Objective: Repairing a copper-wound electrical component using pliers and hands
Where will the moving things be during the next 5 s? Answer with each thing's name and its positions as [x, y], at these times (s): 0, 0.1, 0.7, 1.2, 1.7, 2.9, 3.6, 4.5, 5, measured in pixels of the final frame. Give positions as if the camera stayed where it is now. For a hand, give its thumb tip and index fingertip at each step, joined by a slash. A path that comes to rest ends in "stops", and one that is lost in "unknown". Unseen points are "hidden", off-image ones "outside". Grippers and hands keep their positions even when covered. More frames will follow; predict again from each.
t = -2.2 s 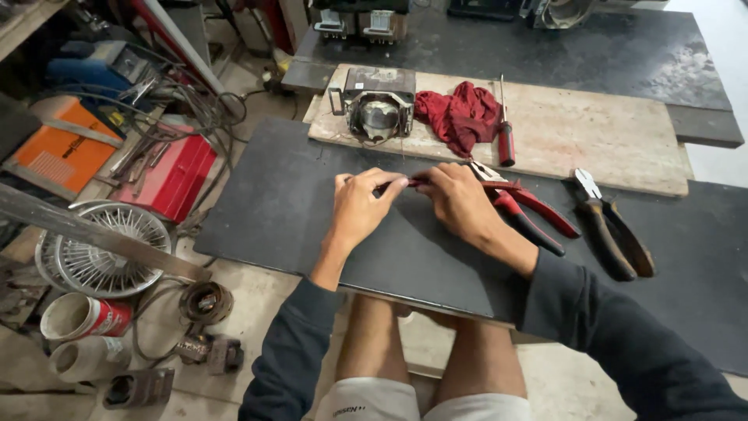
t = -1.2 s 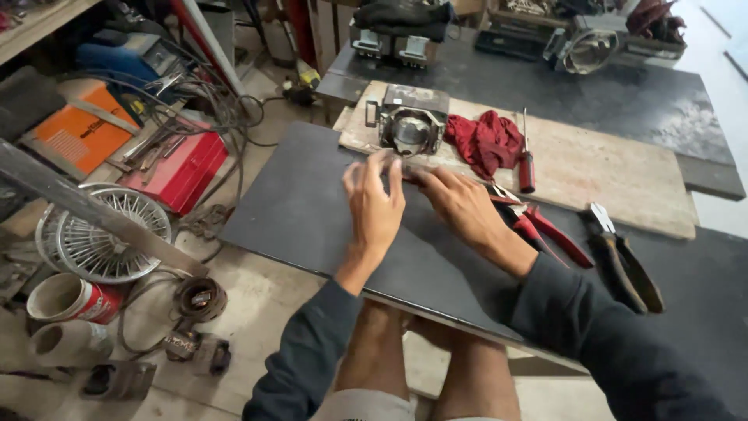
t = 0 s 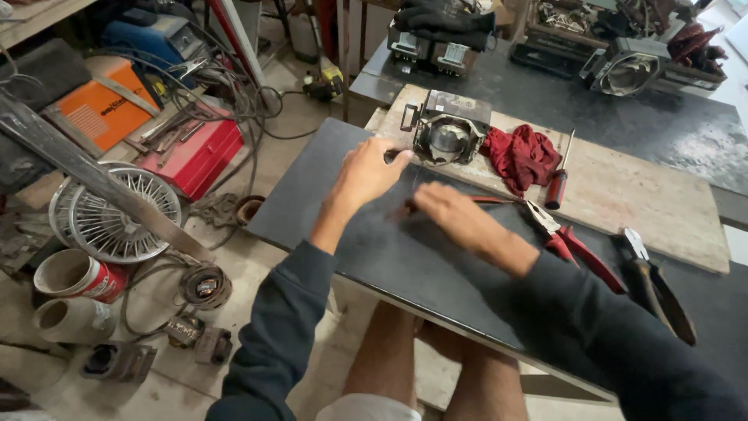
long copper wire bundle: [453, 201] [450, 204] [465, 203] [468, 197] [458, 205] [464, 179] [481, 342] [508, 244] [499, 254]
left hand: [409, 152]/[400, 159] [411, 160]/[408, 164] [418, 145]/[415, 159] [422, 143]/[416, 160] [430, 157]/[419, 178] [451, 48]/[453, 91] [435, 89]/[433, 84] [449, 150]/[432, 154] [455, 95]/[443, 95]
right hand: [424, 209]/[415, 201] [431, 213]/[425, 206] [444, 223]/[437, 206] [444, 201]/[448, 199] [439, 212]/[445, 200] [440, 182]/[434, 162] [484, 360]/[460, 333] [484, 247]/[484, 238] [477, 258]/[471, 242]

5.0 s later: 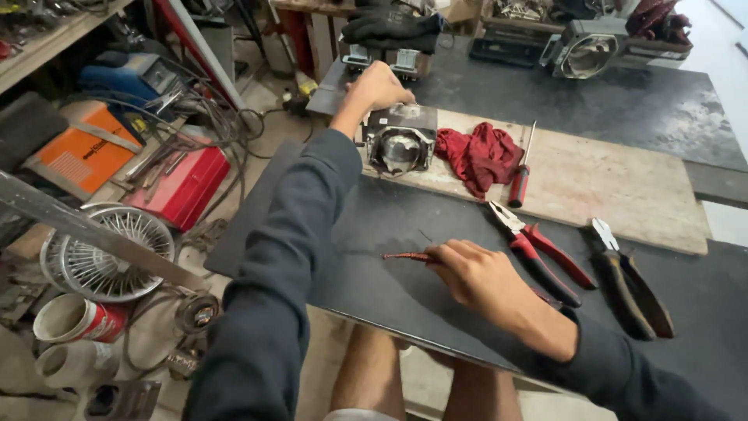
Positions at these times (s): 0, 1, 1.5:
long copper wire bundle: [458, 264] outside outside
left hand: [411, 100]/[400, 102] [428, 203]/[424, 184] [403, 165]/[393, 163]
right hand: [437, 271]/[430, 255] outside outside

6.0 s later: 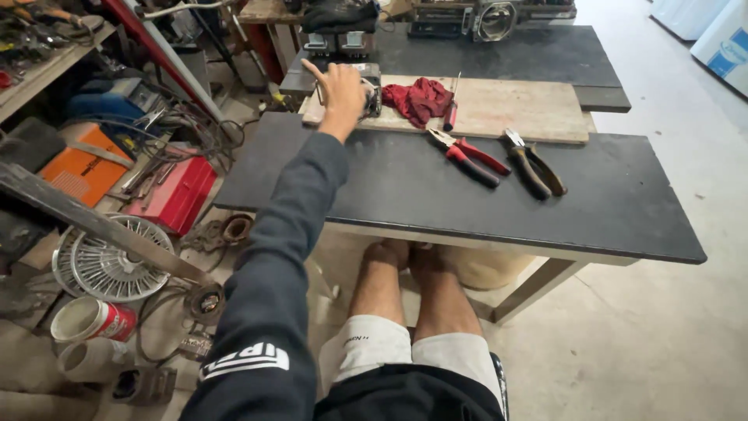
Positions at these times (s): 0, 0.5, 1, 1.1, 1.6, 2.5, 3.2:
long copper wire bundle: hidden hidden outside [507, 407] [458, 400] hidden hidden
red rag: [418, 99] [418, 99] [418, 99] [418, 99] [418, 99] [458, 345] [404, 393]
left hand: [373, 81]/[355, 75] outside [297, 385]/[286, 378] [230, 401]/[222, 391] [350, 258]/[354, 217] [458, 345]/[451, 320] [405, 397]/[404, 380]

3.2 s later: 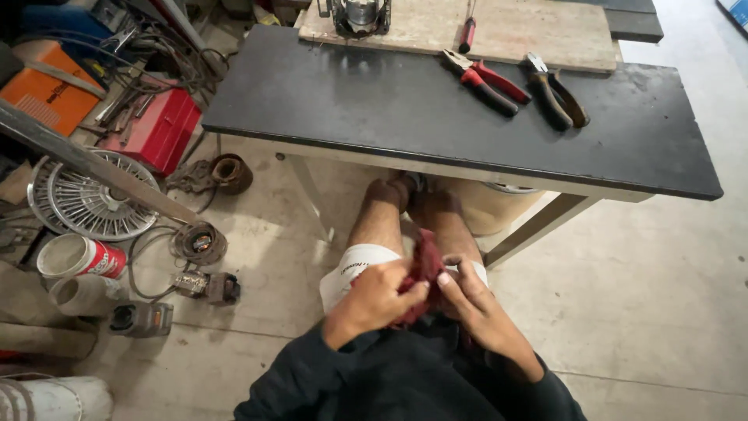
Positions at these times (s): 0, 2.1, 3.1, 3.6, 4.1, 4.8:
long copper wire bundle: hidden outside [552, 306] [673, 273] [647, 243] [466, 278]
red rag: [423, 278] [348, 31] [361, 59] stops
left hand: [420, 290]/[418, 278] [349, 47]/[310, 21] [495, 278]/[499, 277] [182, 248]/[188, 247] [127, 277]/[122, 272] [457, 275]/[443, 238]
right hand: [444, 280]/[435, 267] outside/[744, 279] [577, 250]/[545, 235] [718, 231]/[704, 216] [691, 198]/[672, 181] [478, 242]/[458, 239]

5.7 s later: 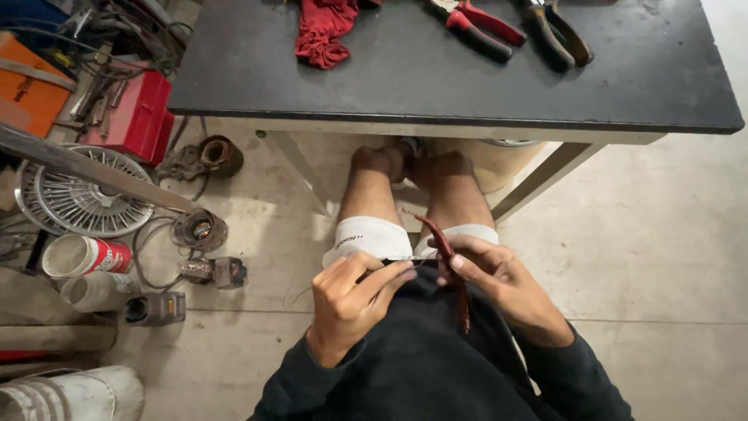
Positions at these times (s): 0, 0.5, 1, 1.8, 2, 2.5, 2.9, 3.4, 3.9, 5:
long copper wire bundle: [452, 267] [454, 248] [459, 243] [428, 258] [458, 251] [734, 278] [666, 233] [614, 228] [639, 276] [554, 255]
left hand: [409, 270]/[407, 265] [424, 290]/[423, 283] [427, 293]/[426, 288] [409, 246]/[406, 245] [422, 301]/[415, 268] [193, 295]/[186, 290] [227, 259]/[243, 251] [296, 240]/[305, 239] [215, 200]/[211, 194] [348, 276]/[355, 276]
right hand: [451, 262]/[434, 251] [449, 250]/[452, 228] [455, 246]/[448, 232] [420, 267]/[423, 258] [452, 251]/[454, 236] outside [661, 219]/[680, 210] [603, 234]/[616, 218] [605, 270]/[605, 257] [523, 264]/[517, 247]

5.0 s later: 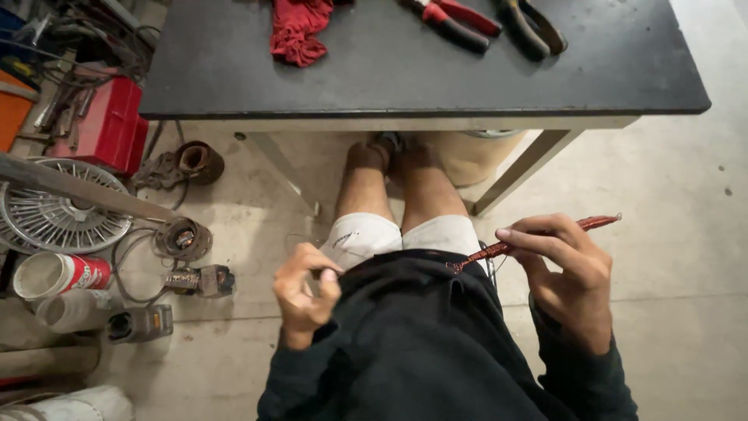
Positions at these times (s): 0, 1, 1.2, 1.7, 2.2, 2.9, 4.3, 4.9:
long copper wire bundle: [535, 240] [528, 247] [527, 246] [529, 245] [525, 247] [498, 244] [468, 173] [400, 235]
left hand: [334, 272]/[340, 272] [337, 293]/[343, 291] [338, 293]/[345, 291] [350, 290]/[355, 288] [354, 291]/[359, 291] [379, 286]/[386, 285] [437, 263]/[422, 263] [309, 84]/[330, 107]
right hand: [506, 250]/[499, 234] [496, 260]/[495, 245] [497, 259]/[496, 244] [501, 254]/[502, 241] [494, 255]/[501, 243] [475, 263]/[453, 247] [437, 197]/[440, 172] [402, 242]/[388, 245]

